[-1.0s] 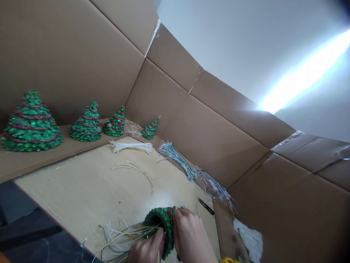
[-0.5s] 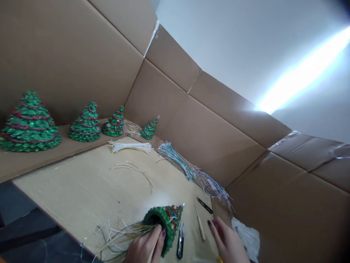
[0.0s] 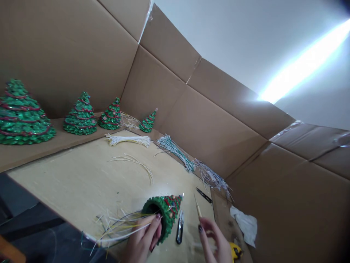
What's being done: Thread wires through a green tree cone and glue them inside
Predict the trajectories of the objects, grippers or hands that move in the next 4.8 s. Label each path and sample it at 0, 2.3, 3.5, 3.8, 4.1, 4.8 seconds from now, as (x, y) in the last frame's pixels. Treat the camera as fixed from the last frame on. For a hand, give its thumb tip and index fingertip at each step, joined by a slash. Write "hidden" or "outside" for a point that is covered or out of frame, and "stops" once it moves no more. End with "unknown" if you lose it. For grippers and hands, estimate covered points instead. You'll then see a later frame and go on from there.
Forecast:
yellow hot glue gun: (235, 252) (211, 262) (201, 256) stops
left hand: (162, 213)/(158, 238) (165, 215)/(160, 244) stops
right hand: (202, 227)/(199, 221) outside/(203, 256) (188, 252)/(194, 251) (187, 250)/(192, 251) (187, 250)/(194, 253) (187, 251)/(190, 252)

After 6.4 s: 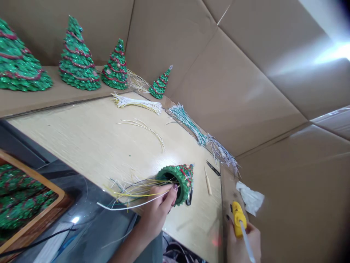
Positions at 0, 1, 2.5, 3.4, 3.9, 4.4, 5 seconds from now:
green tree cone with trailing wires: (176, 180) (183, 177) (182, 176) stops
yellow hot glue gun: (238, 218) (224, 223) stops
left hand: (177, 184)/(170, 206) (177, 184)/(176, 195) (179, 181)/(180, 193) (178, 182)/(176, 199) stops
right hand: (230, 216)/(241, 225) (185, 191)/(193, 176) (186, 196)/(191, 181) (184, 192)/(189, 179) stops

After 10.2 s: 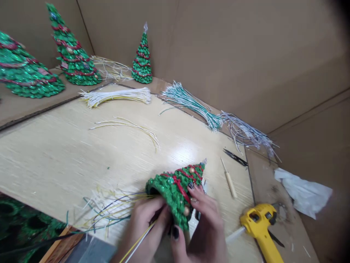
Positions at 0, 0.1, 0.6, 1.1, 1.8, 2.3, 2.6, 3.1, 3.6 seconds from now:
green tree cone with trailing wires: (176, 190) (176, 189) (176, 195) (175, 200) (179, 204) (180, 215) (179, 201) (176, 198) (175, 200)
wooden-handled awl: (230, 181) (230, 181) (230, 181) (230, 181) (227, 176) (225, 172) (231, 188) (211, 233) (210, 234)
left hand: (178, 202)/(175, 226) (180, 203)/(175, 224) (179, 203)/(177, 218) (180, 206)/(176, 209) (178, 214)/(166, 205) (176, 242)/(165, 208) (173, 225)/(169, 198) (174, 214)/(169, 198) (175, 217)/(169, 202)
right hand: (180, 219)/(190, 202) (181, 220)/(191, 204) (181, 221)/(187, 208) (181, 220)/(185, 215) (223, 179)/(223, 171) (220, 172)/(226, 166) (228, 186)/(222, 181) (216, 236)/(200, 224) (217, 237)/(196, 218)

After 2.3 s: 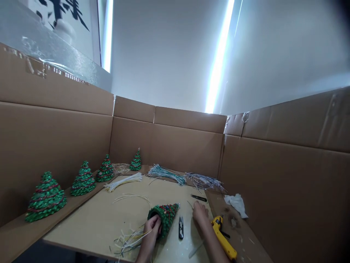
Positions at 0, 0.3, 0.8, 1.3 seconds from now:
wooden-handled awl: (192, 206) (191, 208) (179, 222) (177, 218)
right hand: (190, 208)/(194, 204) (191, 209)/(189, 209) (182, 223)/(178, 228) (179, 218)/(174, 222)

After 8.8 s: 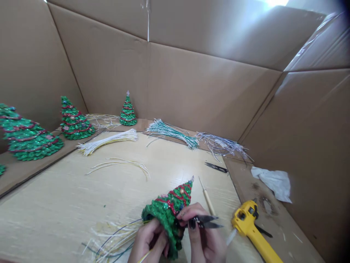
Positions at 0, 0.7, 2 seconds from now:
black thread snips: (206, 222) (207, 231) (198, 232)
left hand: (173, 225)/(175, 234) (173, 228)/(178, 229) (173, 231)/(180, 213)
right hand: (192, 220)/(181, 223) (204, 228)/(196, 216) (195, 231)/(185, 239)

